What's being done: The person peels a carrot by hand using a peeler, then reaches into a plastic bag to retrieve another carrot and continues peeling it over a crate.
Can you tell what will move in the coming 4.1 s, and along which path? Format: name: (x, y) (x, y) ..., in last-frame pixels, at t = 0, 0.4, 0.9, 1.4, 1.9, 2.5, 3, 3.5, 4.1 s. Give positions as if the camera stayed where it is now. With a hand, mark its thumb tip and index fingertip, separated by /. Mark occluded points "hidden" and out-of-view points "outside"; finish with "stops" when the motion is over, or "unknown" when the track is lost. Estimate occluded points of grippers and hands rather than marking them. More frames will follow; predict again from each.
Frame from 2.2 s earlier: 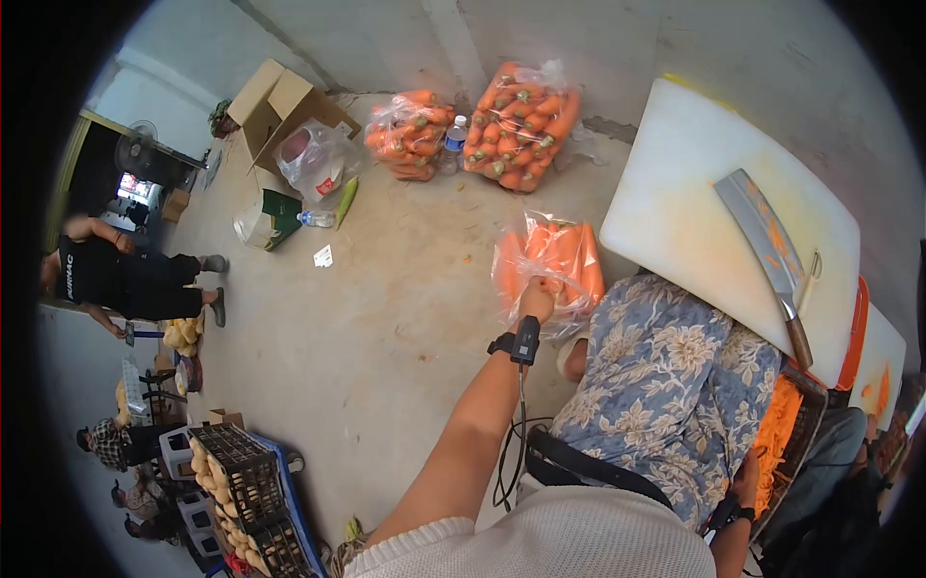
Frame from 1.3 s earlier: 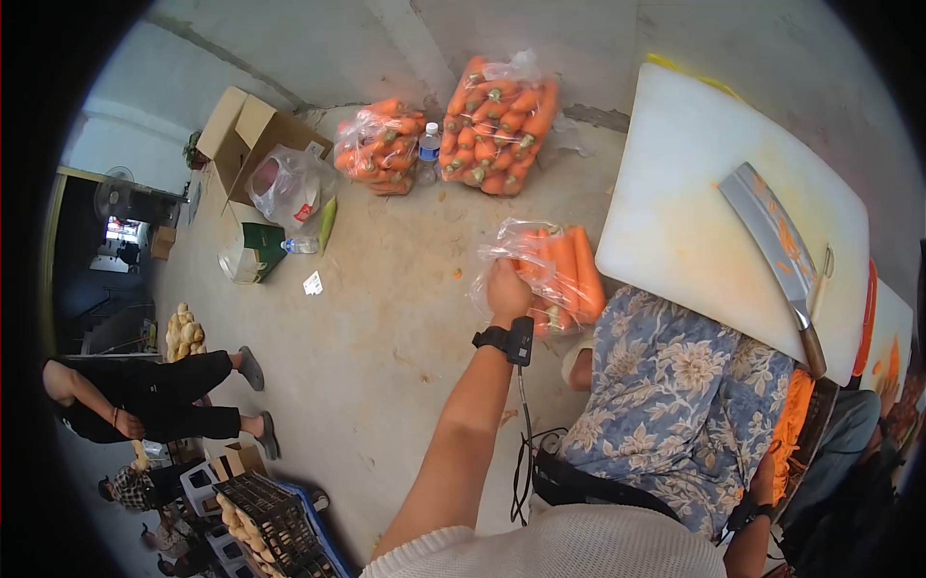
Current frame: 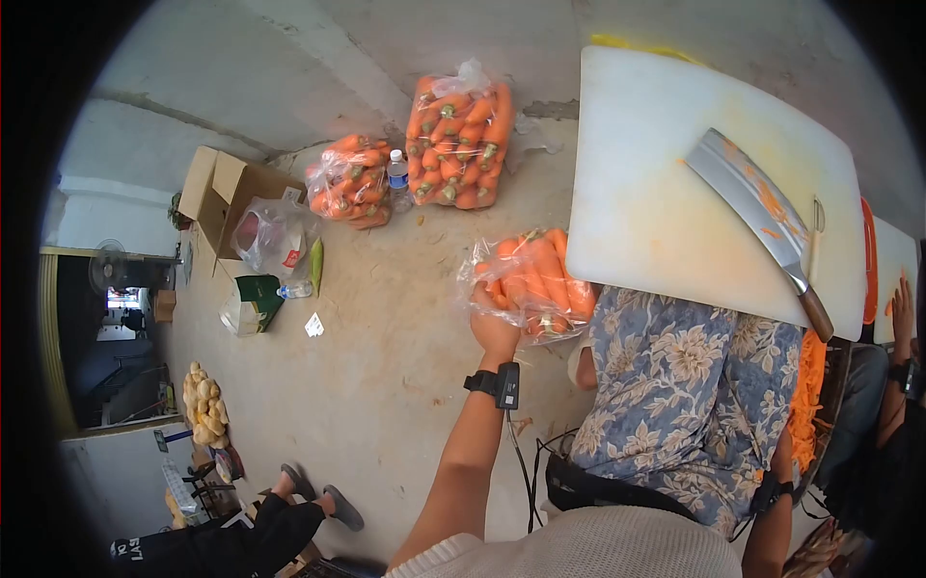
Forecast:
large orange carrot: hidden hidden (524, 375) (692, 511) (810, 491) (815, 448) (803, 442) (786, 451) (789, 445)
metal loop-handled peeler: hidden hidden (783, 422) (827, 437) (834, 489) (835, 455) (837, 440) (819, 407) (815, 396)
left hand: (512, 297)/(488, 283) (537, 339)/(522, 327) (519, 388)/(506, 376) (664, 495)/(670, 453) (858, 448)/(849, 436) (811, 441)/(805, 465) (818, 426)/(822, 441) (803, 419)/(802, 430) (800, 416)/(801, 428)
right hand: (772, 438)/(775, 416) (777, 419)/(767, 412) (774, 421)/(769, 422) (817, 432)/(817, 436) (817, 507)/(826, 484) (831, 450)/(830, 445) (834, 427)/(836, 432) (816, 404)/(813, 402) (814, 399)/(805, 401)

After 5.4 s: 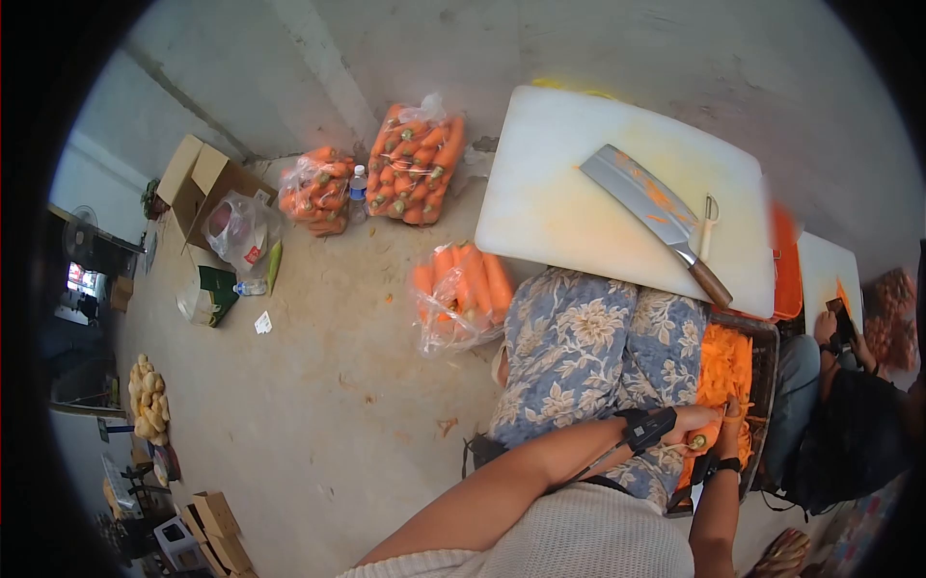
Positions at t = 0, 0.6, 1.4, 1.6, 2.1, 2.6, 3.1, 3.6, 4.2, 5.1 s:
large orange carrot: (705, 432) (711, 428) (722, 407) (721, 405) (713, 409) (708, 412) (709, 414) (709, 417) (710, 418) (709, 428)
metal loop-handled peeler: hidden (722, 411) (739, 420) (743, 422) (751, 397) (741, 385) (740, 380) (744, 380) (743, 391) (742, 409)
left hand: (722, 411)/(714, 429) (722, 413)/(714, 431) (722, 397)/(724, 417) (721, 391)/(725, 411) (718, 386)/(727, 405) (719, 385)/(724, 403) (716, 385)/(720, 404) (718, 392)/(718, 413) (717, 400)/(715, 419) (720, 409)/(714, 431)
right hand: (732, 396)/(724, 396) (724, 399)/(718, 404) (714, 434)/(710, 441) (736, 417)/(733, 425) (745, 385)/(750, 395) (734, 380)/(732, 391) (734, 376)/(729, 391) (736, 372)/(733, 385) (741, 378)/(736, 387) (738, 403)/(735, 407)

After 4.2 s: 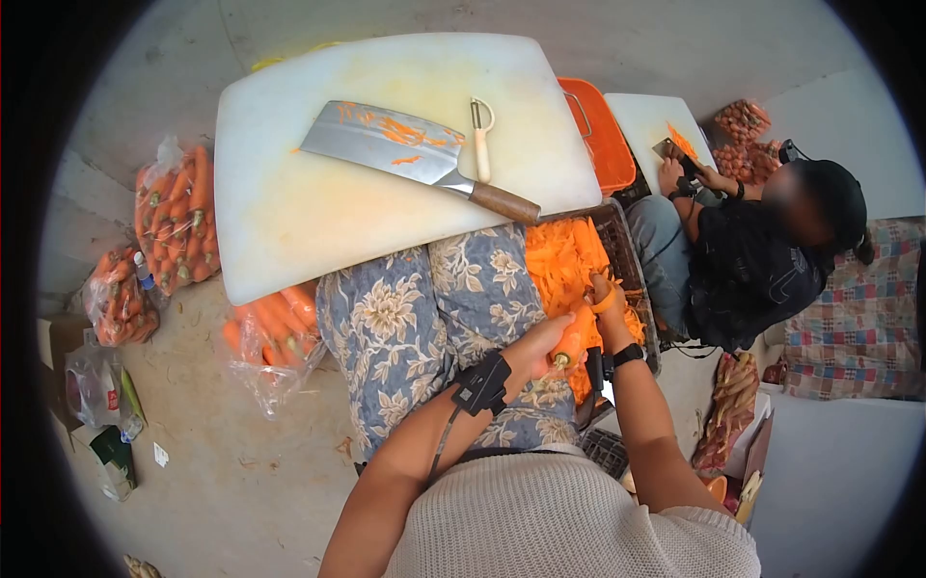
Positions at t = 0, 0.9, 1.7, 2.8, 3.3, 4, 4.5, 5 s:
large orange carrot: (573, 335) (576, 347) (567, 312) (567, 334) (574, 333) (569, 316) (559, 333) (564, 327)
metal loop-handled peeler: (600, 285) (608, 297) (605, 294) (597, 276) (607, 286) (614, 306) (581, 292) (580, 286)
left hand: (571, 314)/(580, 332) (579, 324)/(584, 346) (556, 293)/(579, 304) (564, 305)/(579, 324) (571, 314)/(582, 336) (562, 301)/(582, 315) stops
right hand: (592, 273)/(590, 284) (601, 294)/(600, 298) (591, 292)/(596, 285) (589, 265)/(587, 277) (606, 275)/(598, 280) (608, 302)/(609, 299) (573, 297)/(584, 300) (574, 289)/(581, 298)

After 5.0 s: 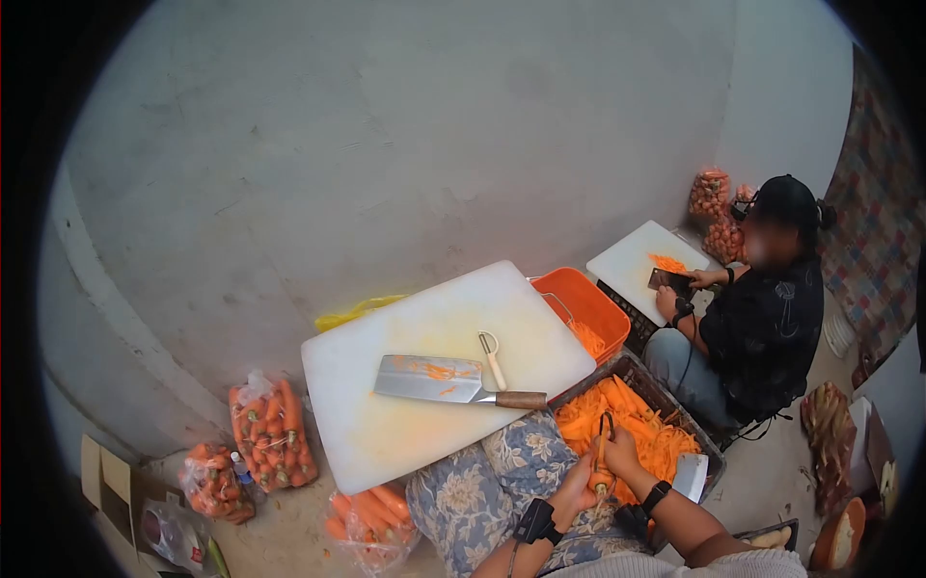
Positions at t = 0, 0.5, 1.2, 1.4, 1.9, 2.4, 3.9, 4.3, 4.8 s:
metal loop-handled peeler: (603, 433) (617, 426) (646, 424) (646, 430) (631, 439) (610, 438) (649, 418) (626, 436) (616, 438)
left hand: (593, 448)/(607, 457) (597, 453)/(612, 466) (604, 458)/(618, 475) (606, 459)/(619, 474) (595, 453)/(614, 456) (593, 450)/(607, 458) (598, 453)/(613, 465) (598, 455)/(613, 455) (594, 455)/(608, 454)
right hand: (598, 438)/(609, 442) (609, 427)/(618, 434) (625, 423)/(624, 433) (635, 425)/(631, 430) (624, 439)/(626, 441) (599, 448)/(609, 440) (640, 414)/(636, 420) (615, 443)/(619, 432) (601, 449)/(614, 425)

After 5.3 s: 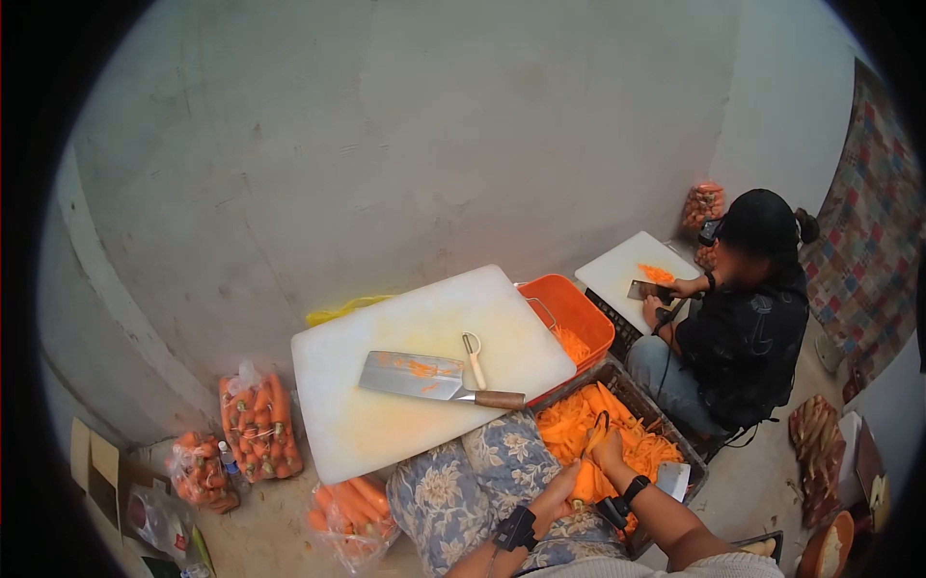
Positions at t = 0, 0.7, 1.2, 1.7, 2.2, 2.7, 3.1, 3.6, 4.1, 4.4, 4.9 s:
large orange carrot: (584, 480) (587, 472) (581, 457) (576, 471) (581, 478) (583, 476) (587, 472) (580, 459) (578, 479) stops
metal loop-handled peeler: (600, 428) (610, 428) (622, 432) (587, 435) (599, 425) (600, 426) (615, 431) (609, 445) (591, 437) (590, 428) (602, 431)
right hand: (590, 430)/(593, 435) (612, 423)/(604, 428) (614, 433)/(611, 436) (577, 447)/(586, 442) (588, 431)/(589, 437) (587, 427)/(592, 434) (607, 430)/(608, 436) (598, 450)/(599, 450) (584, 440)/(588, 440) (583, 427)/(589, 433) (588, 429)/(589, 435)

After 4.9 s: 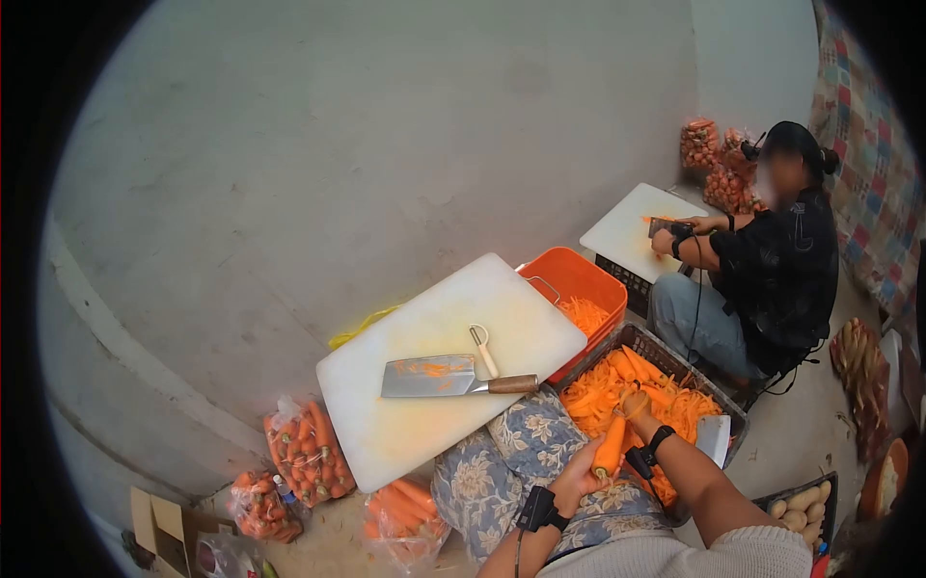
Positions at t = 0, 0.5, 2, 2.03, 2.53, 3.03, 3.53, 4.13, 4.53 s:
metal loop-handled peeler: (632, 396) (646, 403) (619, 386) (621, 386) (638, 392) (656, 391) (605, 412) (616, 399) (626, 395)
right hand: (617, 397)/(620, 402) (636, 394)/(635, 401) (608, 387)/(615, 395) (610, 386)/(617, 395) (629, 391)/(631, 398) (646, 388)/(646, 388) (596, 425)/(611, 416) (607, 407)/(614, 413) (616, 396)/(621, 407)

